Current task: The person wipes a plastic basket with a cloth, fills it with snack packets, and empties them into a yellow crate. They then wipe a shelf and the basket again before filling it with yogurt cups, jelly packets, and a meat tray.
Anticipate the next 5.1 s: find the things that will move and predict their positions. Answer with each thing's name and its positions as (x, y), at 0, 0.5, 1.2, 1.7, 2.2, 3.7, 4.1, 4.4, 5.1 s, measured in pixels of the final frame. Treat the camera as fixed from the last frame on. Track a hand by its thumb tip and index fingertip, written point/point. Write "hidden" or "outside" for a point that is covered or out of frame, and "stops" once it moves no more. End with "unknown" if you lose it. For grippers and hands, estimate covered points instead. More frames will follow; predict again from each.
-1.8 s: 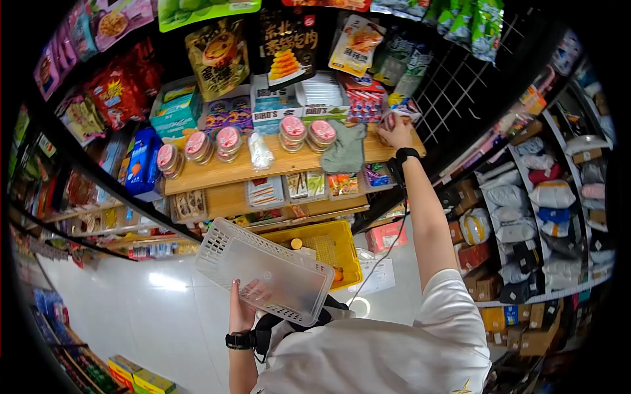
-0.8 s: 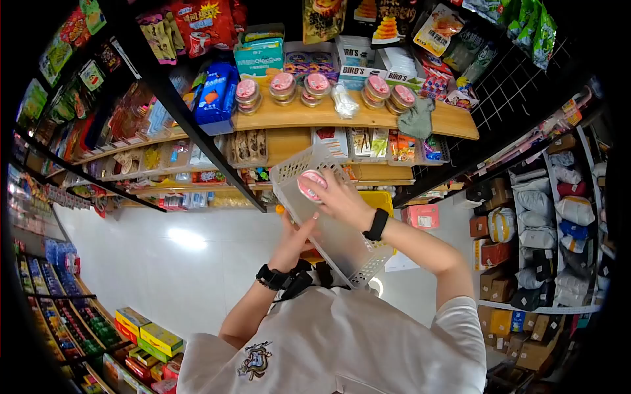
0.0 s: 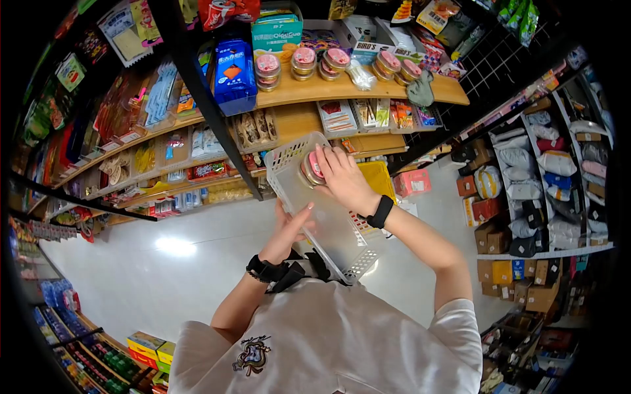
clear perforated plastic basket: (323, 208) (342, 200) (363, 174) (357, 179) (360, 178) (313, 188) (328, 178) (341, 175) (345, 164)
stack of pink-lidded cups: (313, 168) (331, 160) (343, 134) (327, 147) (336, 146) (301, 149) (300, 142) (310, 145) (337, 128)
stack of pink-lidded cups: (408, 72) (408, 72) (408, 72) (402, 65) (407, 126) (279, 166) (281, 165) (294, 169) (317, 144)
stack of pink-lidded cups: (385, 65) (385, 65) (385, 65) (385, 65) (385, 65) (385, 65) (386, 63) (381, 64) (351, 160)
left hand: (310, 207)/(294, 198) (329, 199)/(314, 187) (342, 172)/(329, 172) (339, 185)/(325, 187) (346, 183)/(332, 186) (293, 197)/(290, 191) (301, 185)/(300, 184) (316, 188)/(313, 188) (332, 164)/(315, 163)
right hand: (322, 188)/(319, 149) (336, 180)/(329, 143) (411, 85)/(426, 60) (397, 76)/(404, 55) (410, 142)/(409, 108) (305, 170)/(303, 174) (387, 74)/(399, 53) (378, 71)/(387, 52) (358, 179)/(351, 147)

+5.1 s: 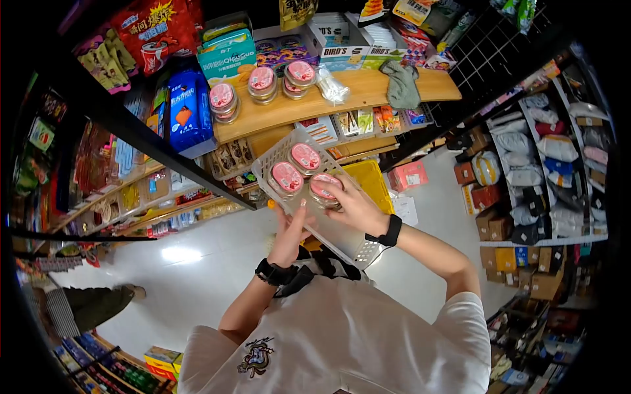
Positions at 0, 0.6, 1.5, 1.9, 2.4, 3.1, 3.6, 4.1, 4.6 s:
clear perforated plastic basket: (317, 199) (282, 204) (270, 207) (260, 212) (266, 212) (273, 214) (257, 219) (245, 219) (247, 215)
stack of pink-lidded cups: (305, 159) (275, 161) (255, 164) (243, 167) (252, 170) (256, 174) (233, 178) (220, 179) (223, 178)
stack of pink-lidded cups: (286, 179) (254, 177) (236, 182) (226, 187) (233, 190) (237, 195) (216, 199) (204, 200) (209, 199)
stack of pink-lidded cups: (325, 189) (299, 193) (286, 194) (276, 195) (284, 198) (294, 202) (272, 201) (260, 201) (262, 194)
stack of pink-lidded cups: (298, 79) (298, 79) (293, 75) (318, 83) (272, 239) (268, 223) (250, 224) (239, 226) (243, 220)
stack of pink-lidded cups: (262, 85) (262, 85) (262, 85) (262, 85) (262, 85) (262, 85) (262, 85) (259, 81) (289, 233)
left hand: (300, 205)/(287, 197) (260, 204)/(261, 198) (242, 209)/(247, 204) (232, 214)/(239, 210) (239, 218)/(244, 208) (248, 226)/(252, 211) (227, 224)/(238, 213) (215, 226)/(228, 216) (220, 220)/(236, 213)
right hand: (331, 214)/(320, 183) (302, 219)/(290, 180) (281, 91)/(292, 55) (298, 102)/(318, 70) (270, 262)/(260, 227) (272, 234)/(274, 223) (269, 142)/(287, 118) (251, 95)/(255, 68) (286, 257)/(271, 228)

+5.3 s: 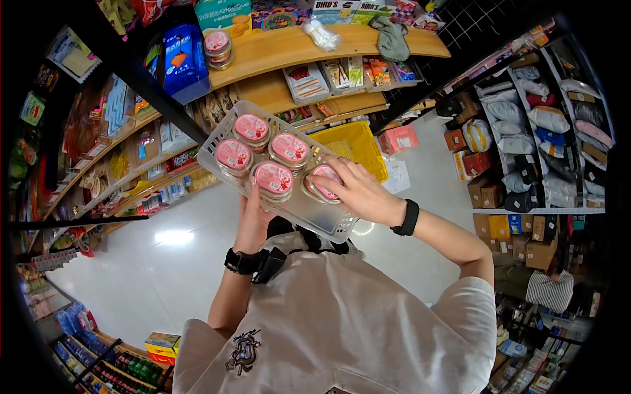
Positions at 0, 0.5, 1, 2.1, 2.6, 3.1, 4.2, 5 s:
clear perforated plastic basket: (282, 173) (291, 191) (277, 195) (209, 170) (250, 202) (277, 230) (260, 223) (201, 201)
stack of pink-lidded cups: (251, 130) (254, 151) (236, 162) (186, 143) (216, 167) (239, 194) (208, 204) (157, 192)
stack of pink-lidded cups: (234, 157) (240, 181) (227, 192) (175, 169) (204, 194) (228, 223) (207, 235) (159, 221)
stack of pink-lidded cups: (289, 151) (296, 166) (276, 171) (216, 157) (252, 180) (278, 207) (248, 201) (189, 187)
stack of pink-lidded cups: (273, 181) (285, 198) (268, 205) (206, 187) (242, 210) (269, 237) (249, 236) (193, 219)
stack of pink-lidded cups: (324, 183) (334, 189) (318, 187) (246, 172) (290, 195) (327, 226) (299, 207) (224, 184)
stack of pink-lidded cups: (218, 48) (218, 48) (218, 48) (244, 48) (287, 233) (311, 259) (293, 240) (232, 221)
left hand: (255, 184)/(259, 173) (268, 206)/(268, 191) (251, 212)/(255, 198) (188, 189)/(197, 178) (225, 217)/(231, 204) (254, 245)/(255, 229) (238, 251)/(239, 233) (180, 233)/(194, 213)
right hand: (341, 202)/(315, 179) (335, 210)/(328, 183) (322, 186)/(309, 150) (236, 62)/(252, 30) (312, 253)/(274, 244) (337, 260)/(303, 259) (314, 235)/(314, 190) (317, 44)/(324, 28)

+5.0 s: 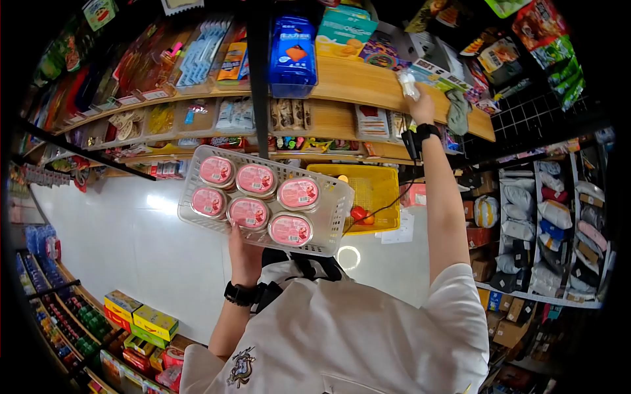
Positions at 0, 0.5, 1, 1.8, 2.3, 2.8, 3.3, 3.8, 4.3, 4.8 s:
clear perforated plastic basket: (266, 201) (270, 197) (296, 226) (343, 213) (356, 175) (340, 135) (334, 125) (344, 120) stops
stack of pink-lidded cups: (217, 171) (221, 169) (249, 193) (324, 165) (358, 139) (349, 106) hidden hidden hidden hidden
stack of pink-lidded cups: (208, 203) (213, 201) (237, 224) (301, 183) (339, 139) (329, 105) hidden hidden hidden hidden
stack of pink-lidded cups: (255, 181) (260, 175) (288, 203) (345, 195) (363, 164) (347, 123) hidden hidden hidden hidden
stack of pink-lidded cups: (247, 215) (253, 209) (277, 235) (322, 215) (342, 164) (328, 122) hidden hidden hidden hidden
stack of pink-lidded cups: (298, 194) (304, 187) (332, 221) (375, 228) (371, 192) (351, 146) (345, 121) (351, 115) stops
stack of pink-lidded cups: (290, 230) (297, 222) (323, 256) (354, 249) (350, 194) (330, 146) (327, 117) (334, 113) stops
clear packet of white spoons: (407, 84) (342, 203) (362, 232) (377, 254) (361, 215) (340, 168) (334, 136) (339, 131) stops
clear plastic basket of meat snack packets: (373, 123) (373, 123) (373, 123) (373, 123) (373, 123) (373, 123) (373, 123) (373, 123) (373, 123) (384, 139)
left hand: (230, 224)/(249, 209) (238, 219)/(251, 203) (263, 245)/(274, 230) (310, 212)/(321, 206) (335, 154)/(333, 163) (308, 140)/(299, 131) (304, 148)/(303, 129) (312, 144)/(307, 132) (370, 135)/(359, 140) (369, 161)/(368, 161)
right hand: (405, 97)/(415, 84) (335, 222)/(341, 207) (361, 248)/(361, 225) (394, 234)/(390, 223) (380, 213)/(374, 205) (361, 165)/(354, 160) (352, 135)/(345, 136) (360, 145)/(354, 145) (421, 236)/(415, 237) (429, 235)/(424, 234)

